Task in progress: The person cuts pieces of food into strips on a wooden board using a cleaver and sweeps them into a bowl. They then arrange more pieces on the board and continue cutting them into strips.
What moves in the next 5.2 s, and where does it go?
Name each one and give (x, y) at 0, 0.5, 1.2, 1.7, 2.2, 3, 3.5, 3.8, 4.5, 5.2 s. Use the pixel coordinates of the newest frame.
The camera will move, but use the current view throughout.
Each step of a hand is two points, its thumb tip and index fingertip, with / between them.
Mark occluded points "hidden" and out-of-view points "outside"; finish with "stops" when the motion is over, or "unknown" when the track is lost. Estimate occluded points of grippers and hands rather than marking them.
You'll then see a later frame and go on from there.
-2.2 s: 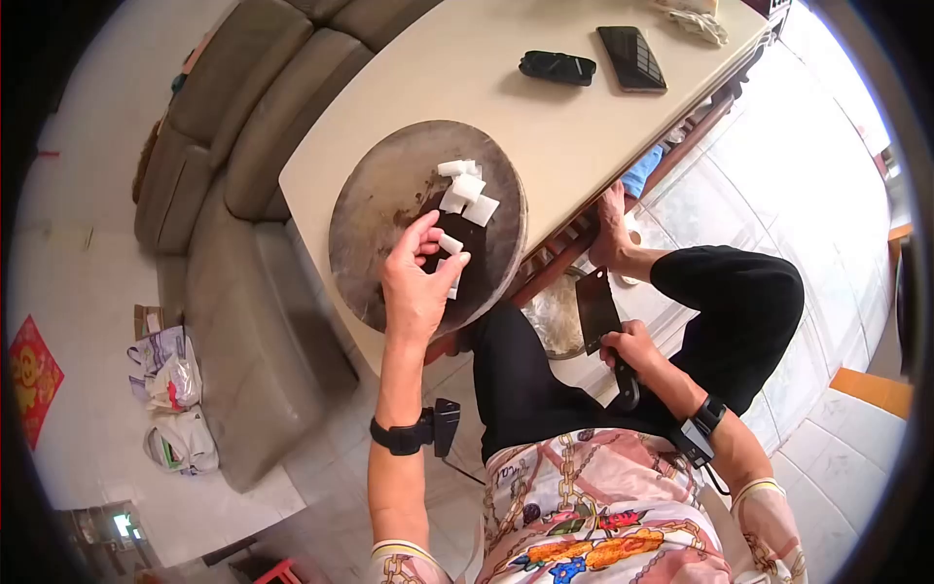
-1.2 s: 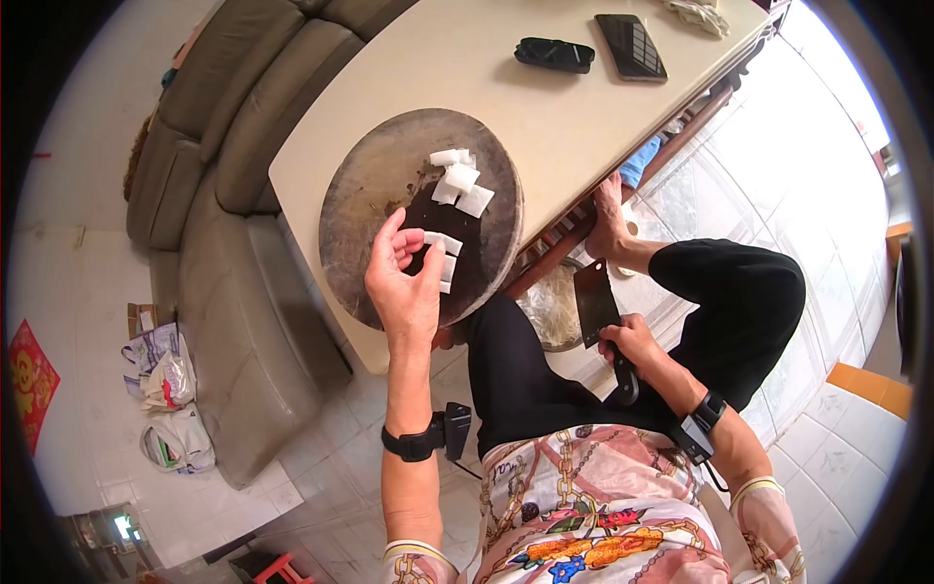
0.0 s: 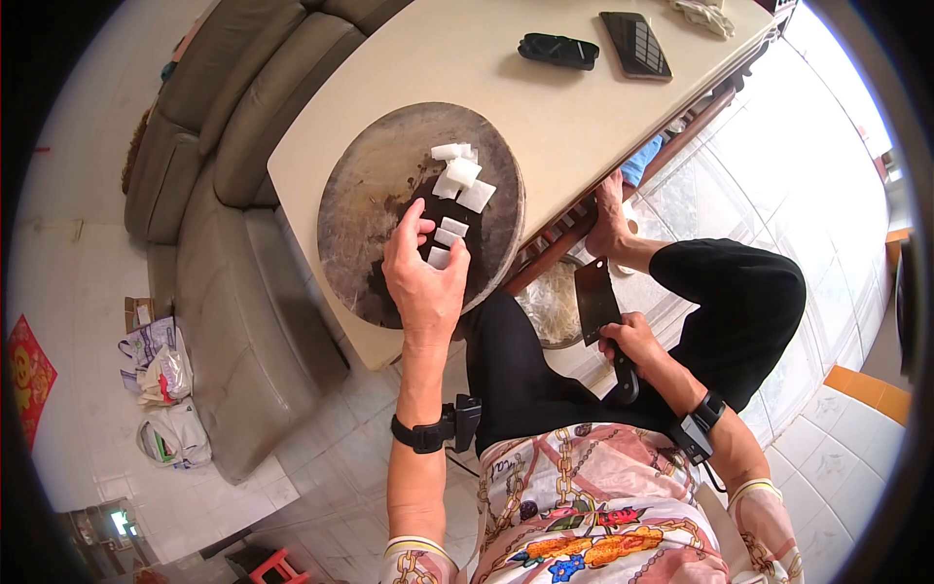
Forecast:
cleaver with black handle: (600, 308) (600, 309) (599, 308) (598, 307) (600, 307) (598, 310) (599, 309) (600, 310) (598, 308) (564, 247)
square white food slice: (476, 196) (476, 196) (476, 196) (477, 197) (404, 212) (428, 309) (427, 304) (432, 299) (431, 301) hidden
left hand: (454, 244)/(424, 204) (456, 247)/(424, 205) (466, 231)/(432, 195) (476, 215)/(454, 179) (395, 222)/(384, 198) (427, 326)/(407, 294) (437, 319)/(419, 298) (440, 314)/(428, 297) (440, 307)/(426, 294) (458, 250)/(454, 235)

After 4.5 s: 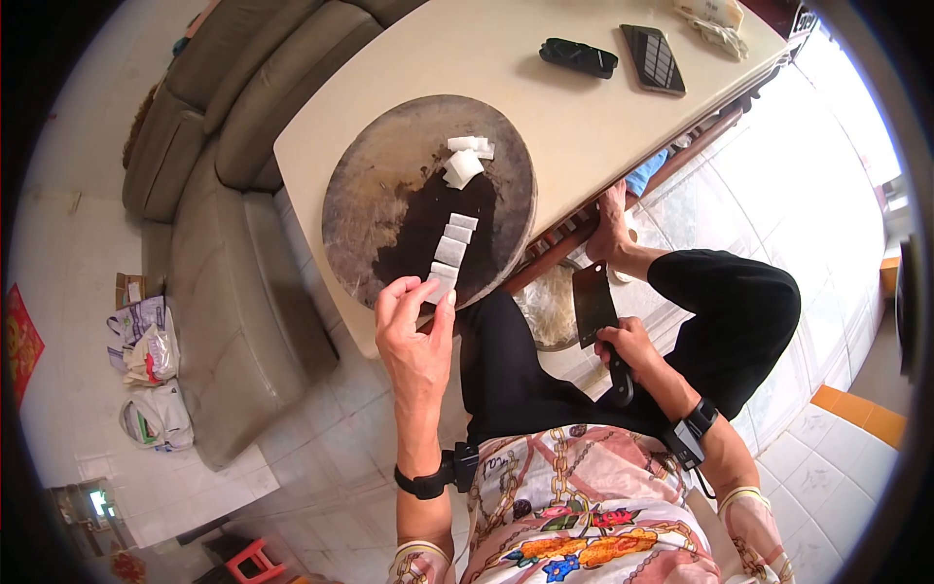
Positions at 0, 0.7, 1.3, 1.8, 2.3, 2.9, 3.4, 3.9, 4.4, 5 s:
cleaver with black handle: (597, 311) (577, 243) (497, 173) (479, 226) (423, 215) (431, 223) (428, 220) (425, 204) (429, 218) (436, 193)
left hand: (447, 296)/(434, 282) (470, 240)/(467, 225) (464, 243)/(463, 224) (467, 248)/(465, 231) (468, 253)/(467, 237) (467, 254)/(466, 234) stops
right hand: (599, 332)/(598, 343) (656, 295)/(654, 292) (586, 201)/(589, 196) (587, 264)/(572, 248) (513, 253)/(508, 240) (520, 259)/(516, 248) (519, 255)/(513, 243) (499, 240)/(499, 231) (503, 246)/(504, 237) (507, 237)/(518, 234)

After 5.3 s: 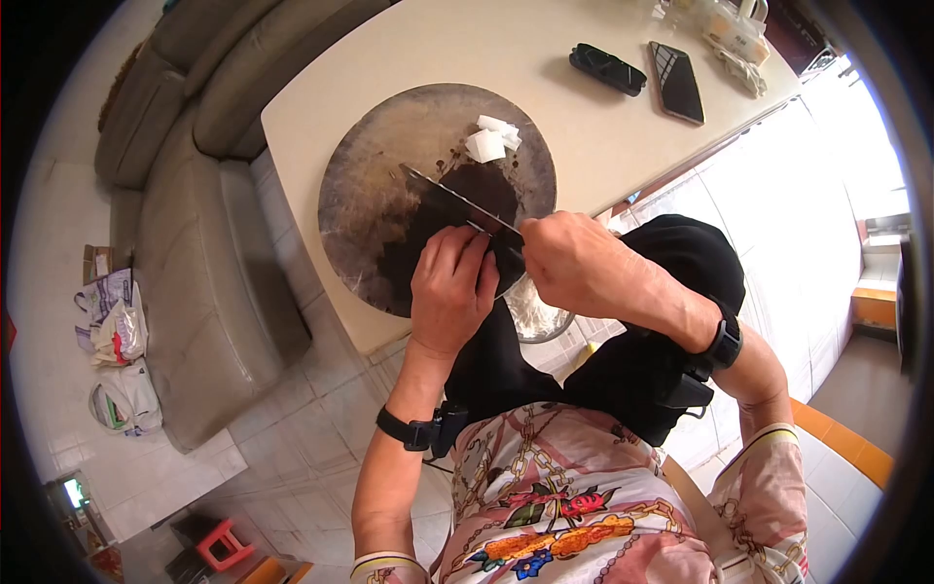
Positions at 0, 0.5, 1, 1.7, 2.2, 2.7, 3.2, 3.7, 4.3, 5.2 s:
cleaver with black handle: (467, 201) (459, 218) (430, 222) (432, 222) (431, 232) (446, 238) (442, 226) (439, 221) (452, 224) (452, 233)
left hand: (488, 257)/(484, 238) (485, 258)/(482, 244) (484, 264)/(482, 249) (484, 267)/(480, 255) (482, 266)/(481, 253) (478, 269)/(477, 256) stops
right hand: (535, 258)/(546, 256) (534, 266)/(539, 259) (507, 268)/(505, 256) (510, 275)/(511, 263) (513, 279)/(513, 268) (533, 284)/(531, 272) (520, 268)/(526, 264) (516, 266)/(520, 260) (511, 266)/(517, 259) (533, 287)/(538, 283)

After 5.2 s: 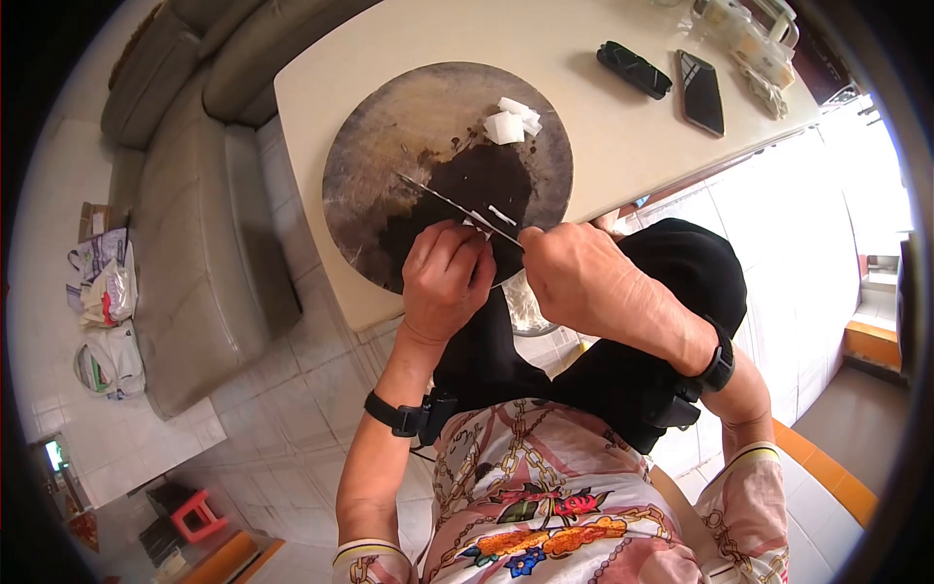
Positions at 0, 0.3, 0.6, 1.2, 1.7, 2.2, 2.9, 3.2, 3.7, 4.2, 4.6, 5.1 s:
cleaver with black handle: (464, 210) (441, 212) (452, 210) (445, 208) (439, 211) (442, 221) (440, 231) (444, 215) (428, 225) (437, 232) (452, 242) (441, 230)
left hand: (480, 245)/(482, 239) (481, 252)/(483, 241) (479, 251)/(480, 240) (478, 252)/(478, 246) (477, 255)/(478, 246) (475, 255)/(476, 247) (467, 268)/(470, 253) (467, 268)/(470, 254) (466, 271)/(465, 254) stops
right hand: (542, 275)/(548, 272) (514, 262)/(514, 254) (534, 268)/(536, 261) (523, 264)/(527, 257) (509, 268)/(514, 262) (515, 269)/(518, 263) (522, 282)/(524, 278) (500, 259)/(500, 250) (495, 267)/(499, 263) (502, 273)/(506, 269) (509, 281)/(518, 281) (503, 274)/(515, 273)

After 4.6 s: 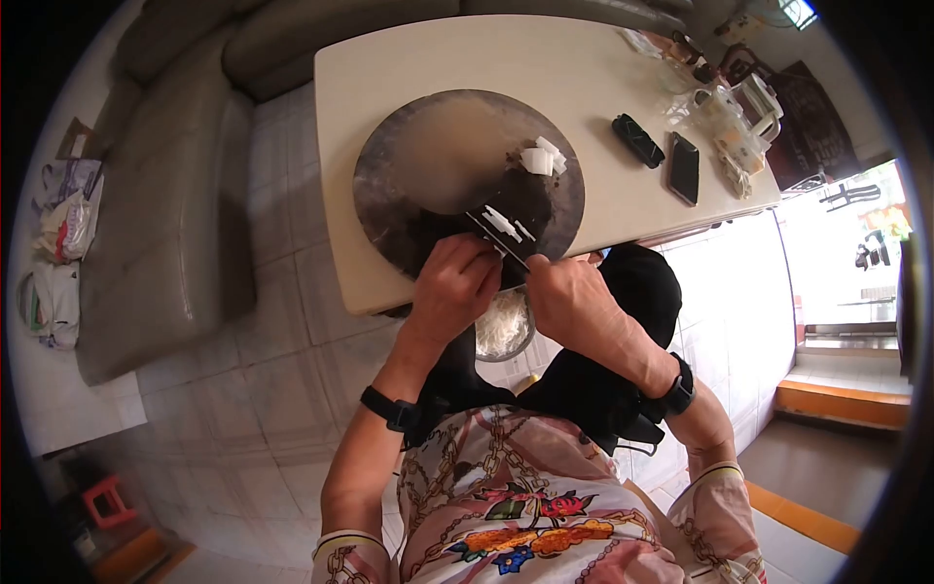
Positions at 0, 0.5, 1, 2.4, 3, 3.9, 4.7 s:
cleaver with black handle: (493, 239) (485, 227) (484, 220) (493, 207) (488, 239) (474, 254) (474, 263)
left hand: (492, 268)/(497, 258) (491, 273)/(495, 258) (489, 272)/(496, 259) (492, 273)/(493, 260) (486, 277)/(489, 265) (485, 279)/(488, 267) (490, 287)/(490, 269)
right hand: (536, 282)/(545, 283) (532, 275)/(543, 276) (536, 279)/(542, 275) (530, 269)/(542, 271) (538, 294)/(546, 295) (537, 311)/(539, 303) (515, 318)/(515, 307)

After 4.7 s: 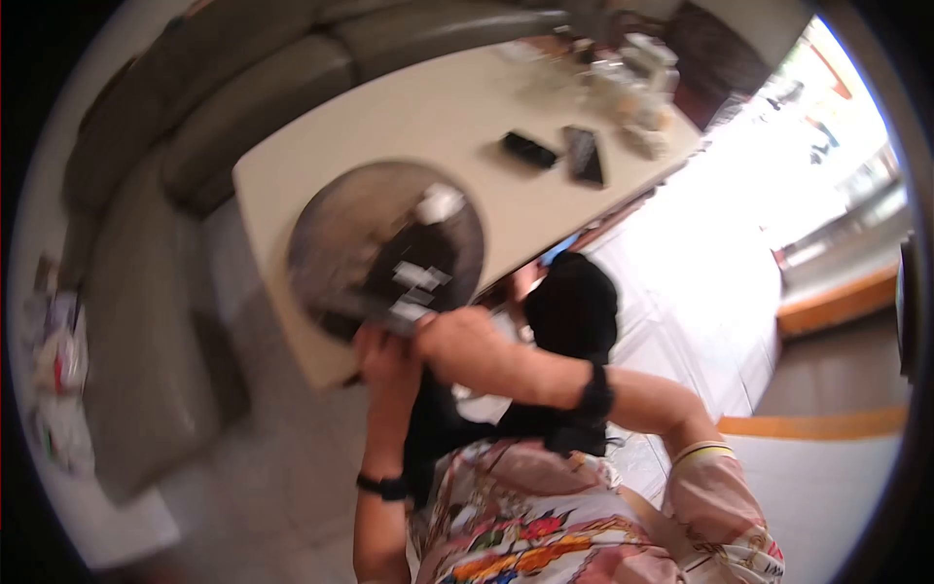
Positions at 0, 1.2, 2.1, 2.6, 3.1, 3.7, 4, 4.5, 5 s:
cleaver with black handle: (391, 317) (405, 270) (397, 267) (389, 290) (372, 270) (377, 282) (380, 276) (386, 314) (365, 308)
left hand: (416, 332)/(410, 318) (408, 337)/(404, 321) (388, 308)/(385, 294) (388, 308)/(386, 295) (388, 309)/(387, 295) (387, 309)/(386, 295) (380, 308)/(377, 297) (404, 338)/(405, 323) (406, 339)/(409, 324)
right hand: (442, 352)/(439, 343) (463, 324)/(465, 321) (443, 313)/(455, 313) (446, 326)/(449, 321) (424, 309)/(429, 305) (425, 309)/(427, 303) (435, 315)/(445, 312) (463, 347)/(458, 336) (439, 342)/(437, 334)

